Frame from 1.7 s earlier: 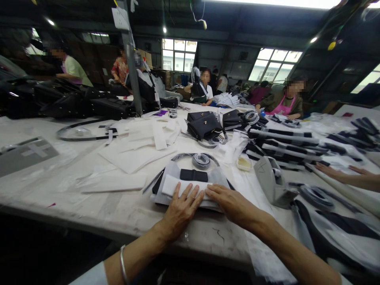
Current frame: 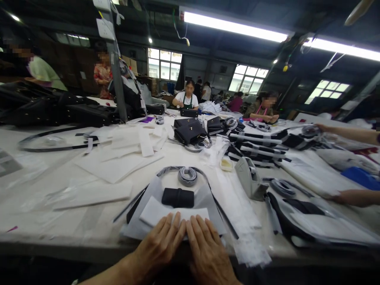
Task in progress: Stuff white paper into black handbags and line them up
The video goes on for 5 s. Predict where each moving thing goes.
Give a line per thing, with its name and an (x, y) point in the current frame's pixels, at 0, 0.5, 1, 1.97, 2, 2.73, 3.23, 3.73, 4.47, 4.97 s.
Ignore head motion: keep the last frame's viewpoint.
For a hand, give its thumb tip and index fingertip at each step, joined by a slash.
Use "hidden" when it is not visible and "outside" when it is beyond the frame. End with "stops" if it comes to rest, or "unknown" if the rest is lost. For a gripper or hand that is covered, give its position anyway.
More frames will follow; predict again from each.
black handbag bundle with white padding and straps: (176, 209) (176, 209) (173, 207) (176, 190) (176, 189) (170, 184) (166, 180) (162, 176) (168, 168) (185, 186)
thin white paper strip: hidden hidden hidden hidden hidden (227, 179) (216, 188) (209, 189) (198, 191) (203, 198)
left hand: (179, 235)/(186, 219) (176, 243)/(184, 225) (179, 236)/(187, 220) (172, 199)/(184, 193) (172, 199)/(183, 193) unknown
right hand: (192, 242)/(186, 221) (198, 245)/(187, 227) (189, 233)/(185, 217) (189, 205)/(186, 195) (189, 206)/(187, 195) (229, 166)/(225, 165) (211, 198)/(214, 187) unknown

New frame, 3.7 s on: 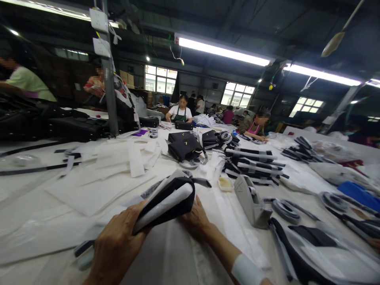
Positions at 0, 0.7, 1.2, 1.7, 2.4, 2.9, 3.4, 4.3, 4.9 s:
black handbag bundle with white padding and straps: (151, 211) (159, 199) (180, 218) (178, 219) (177, 220) (176, 219) (177, 222) (174, 223) (174, 220)
thin white paper strip: (208, 218) (196, 222) (202, 234) (213, 252) (192, 183) (200, 190) (206, 195) (205, 211) (201, 216)
left hand: (142, 218)/(145, 205) (155, 205)/(151, 195) (184, 238)/(191, 226) (183, 245)/(189, 232) (182, 243)/(188, 232) (180, 242)/(187, 228) (179, 245)/(185, 233) (186, 249)/(193, 234) (185, 242)/(193, 229)

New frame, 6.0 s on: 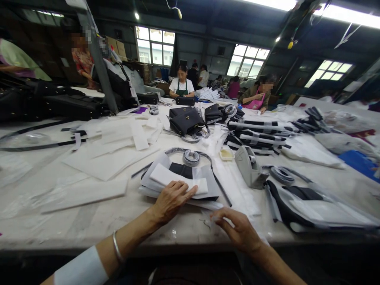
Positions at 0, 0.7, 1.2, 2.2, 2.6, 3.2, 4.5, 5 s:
thin white paper strip: (207, 214) (199, 218) (197, 225) (198, 228) (199, 226) (199, 188) (200, 182) (201, 182)
left hand: (187, 196)/(197, 188) (188, 199)/(196, 190) (190, 200)/(196, 190) (192, 203)/(198, 195) (192, 202)/(199, 195) (190, 200)/(197, 195) (194, 204)/(203, 195) (193, 204)/(203, 195)
right hand: (212, 223)/(209, 226) (189, 173)/(193, 173) (202, 202)/(197, 188) (207, 237)/(194, 235) (206, 245)/(196, 237) (196, 186)/(197, 190) (265, 164)/(263, 170) unknown

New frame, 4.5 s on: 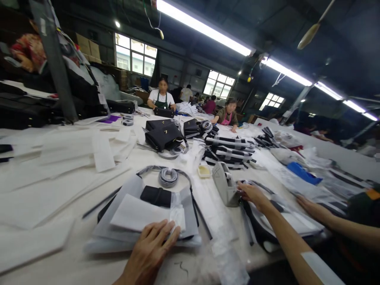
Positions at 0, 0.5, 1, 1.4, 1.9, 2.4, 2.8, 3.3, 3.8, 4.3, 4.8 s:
black handbag bundle with white padding and straps: (150, 211) (150, 210) (151, 214) (150, 215) (151, 215) (153, 217) (147, 220) (150, 221) (150, 222) (153, 219) (149, 223)
thin white paper strip: (177, 215) (177, 216) (176, 219) (178, 224) (178, 219) (177, 214) stops
left hand: (168, 245)/(181, 229) (167, 245)/(180, 229) (171, 244)/(180, 230) (172, 243)/(179, 231) (172, 245)/(179, 231) (173, 244)/(179, 232) (142, 247)/(152, 236) (115, 231)/(126, 214) (132, 190)/(125, 192) (131, 190)/(128, 188) (105, 261)/(107, 228)

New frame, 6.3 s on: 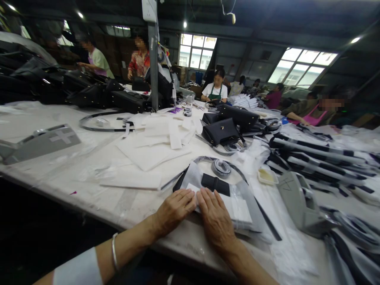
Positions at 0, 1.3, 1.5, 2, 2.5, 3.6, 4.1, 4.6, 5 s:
black handbag bundle with white padding and straps: (215, 199) (218, 195) (218, 195) (209, 192) (212, 192) (218, 189) (212, 184) (208, 181) (211, 179)
thin white paper strip: hidden hidden hidden hidden hidden hidden (272, 212) (252, 217) (221, 239)
left hand: (192, 206)/(198, 201) (199, 207)/(205, 196) (196, 206)/(203, 198) (196, 207)/(202, 199) (195, 206)/(202, 200) (185, 198)/(201, 194) (182, 194)/(193, 185) (186, 193)/(191, 182) (185, 191)/(192, 180)
right hand: (207, 208)/(196, 194) (208, 204)/(203, 195) (208, 203)/(203, 197) (194, 171)/(197, 171) (197, 169)/(199, 171) (283, 195)/(279, 192) (270, 182)/(272, 180) (242, 222)/(244, 206) (198, 210)/(201, 189)

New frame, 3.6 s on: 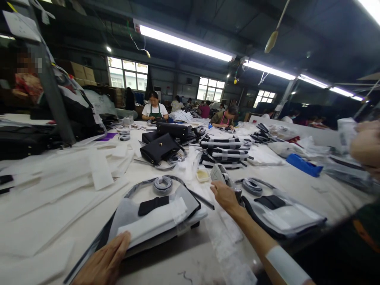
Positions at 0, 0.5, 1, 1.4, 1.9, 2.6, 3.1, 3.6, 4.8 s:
black handbag bundle with white padding and straps: (154, 218) (151, 214) (142, 214) (146, 209) (150, 216) (149, 227) (149, 228) (152, 225) (160, 225)
thin white paper strip: hidden (212, 206) (197, 223) (169, 276) (143, 266) (141, 200) (134, 194) (129, 225) outside
left hand: (112, 258)/(129, 239) (110, 252)/(120, 232) (110, 250)/(117, 229) (109, 247)/(118, 226) (120, 248)/(133, 229) (132, 262)/(144, 244) (132, 258)/(142, 241) (120, 260)/(132, 232) (131, 259)/(142, 245)
right hand: (213, 187)/(211, 186) (204, 180)/(206, 178) (190, 236)/(190, 216) (138, 259)/(141, 226) (153, 280)/(140, 274) (146, 201)/(151, 200) (130, 202)/(137, 200) (140, 233)/(133, 239) outside

